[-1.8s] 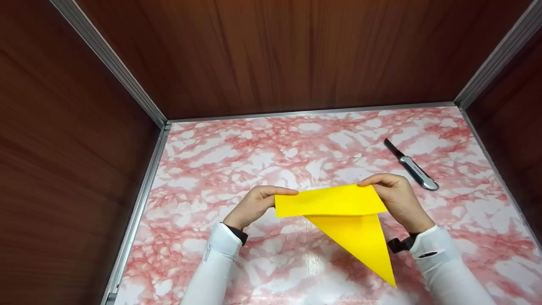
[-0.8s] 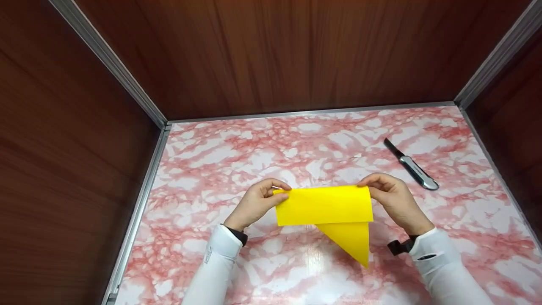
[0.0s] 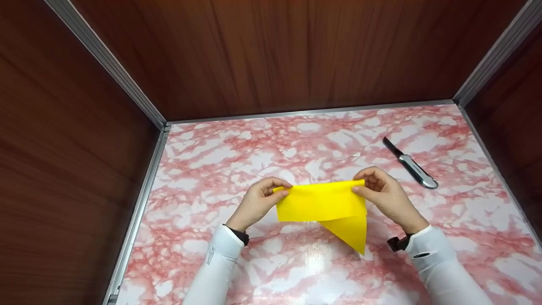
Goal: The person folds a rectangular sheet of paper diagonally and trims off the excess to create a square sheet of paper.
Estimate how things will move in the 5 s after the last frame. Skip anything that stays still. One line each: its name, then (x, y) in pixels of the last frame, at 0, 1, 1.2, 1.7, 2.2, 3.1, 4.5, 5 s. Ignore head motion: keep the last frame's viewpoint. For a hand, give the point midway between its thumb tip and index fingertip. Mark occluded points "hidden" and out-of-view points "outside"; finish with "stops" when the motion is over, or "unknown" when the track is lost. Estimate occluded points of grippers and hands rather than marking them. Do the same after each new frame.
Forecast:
folded yellow paper sheet: (330, 208) (324, 202) (319, 202) (319, 205) (317, 206) stops
left hand: (293, 187) (295, 187) (302, 189) (309, 190) (307, 191) (318, 188) (324, 186) (320, 184)
right hand: (360, 180) (353, 174) (347, 175) (338, 178) (337, 186) (335, 182) (330, 184) (329, 186)

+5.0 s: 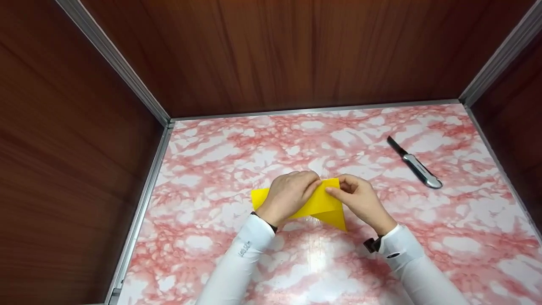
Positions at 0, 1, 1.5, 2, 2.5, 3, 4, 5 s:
folded yellow paper sheet: (318, 203) (317, 202) (314, 204) (315, 203) (315, 202) (317, 201) (319, 200) (330, 195)
left hand: (324, 182) (322, 184) (318, 189) (316, 190) (313, 192) (312, 193) (307, 193) (293, 190)
right hand: (332, 184) (331, 182) (332, 183) (334, 183) (335, 183) (339, 182) (344, 180) (361, 175)

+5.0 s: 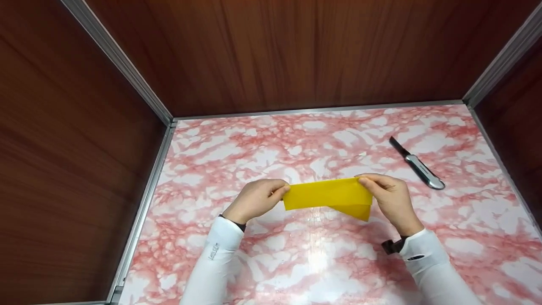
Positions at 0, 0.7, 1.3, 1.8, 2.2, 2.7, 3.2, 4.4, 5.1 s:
folded yellow paper sheet: (332, 195) (332, 195) (322, 202) (321, 204) (320, 204) (320, 202) (319, 198) (328, 194) (329, 195)
left hand: (294, 190) (295, 189) (327, 187) (329, 188) (331, 187) (321, 191) (306, 193) (293, 190) (288, 184)
right hand: (363, 176) (361, 178) (338, 182) (336, 186) (335, 185) (338, 185) (347, 181) (364, 175) (365, 173)

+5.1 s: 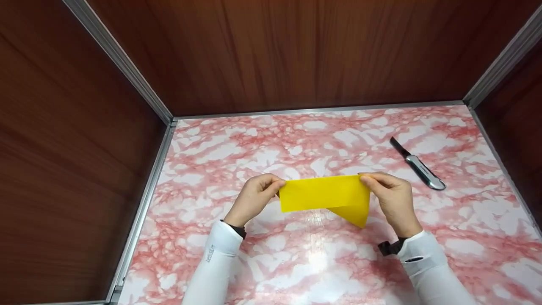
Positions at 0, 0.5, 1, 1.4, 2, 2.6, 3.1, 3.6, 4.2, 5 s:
folded yellow paper sheet: (330, 195) (330, 198) (328, 202) (325, 204) (324, 206) (324, 209) (323, 208) stops
left hand: (289, 184) (285, 180) (283, 178) (283, 180) (286, 182) (286, 185) (298, 186) (333, 216) (330, 214) (325, 206)
right hand: (366, 174) (362, 175) (357, 174) (351, 177) (349, 183) (349, 186) (349, 186) (349, 184) (344, 203) (342, 216)

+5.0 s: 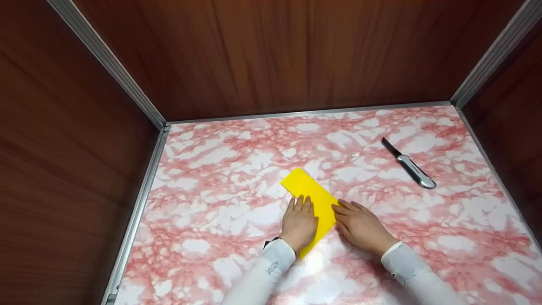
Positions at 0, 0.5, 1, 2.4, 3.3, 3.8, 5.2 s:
black and silver utility knife: (408, 164) (408, 164) (408, 164) (408, 163) (387, 170) (371, 178) (362, 192)
right hand: (337, 216) (328, 223) (327, 223) (408, 170) (390, 178) (375, 187) (367, 191)

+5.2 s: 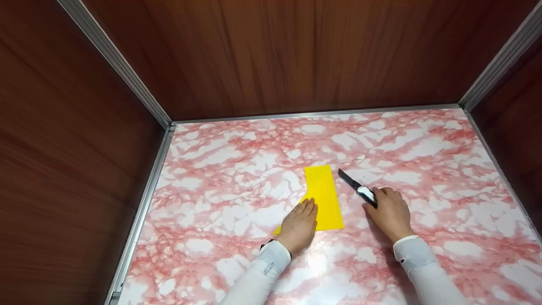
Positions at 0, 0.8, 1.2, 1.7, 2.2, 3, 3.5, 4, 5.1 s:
black and silver utility knife: (368, 195) (367, 197) (367, 201) (366, 203) (365, 205) (367, 207) stops
right hand: (372, 194) (370, 197) (371, 201) (369, 204) (369, 205) (372, 208) stops

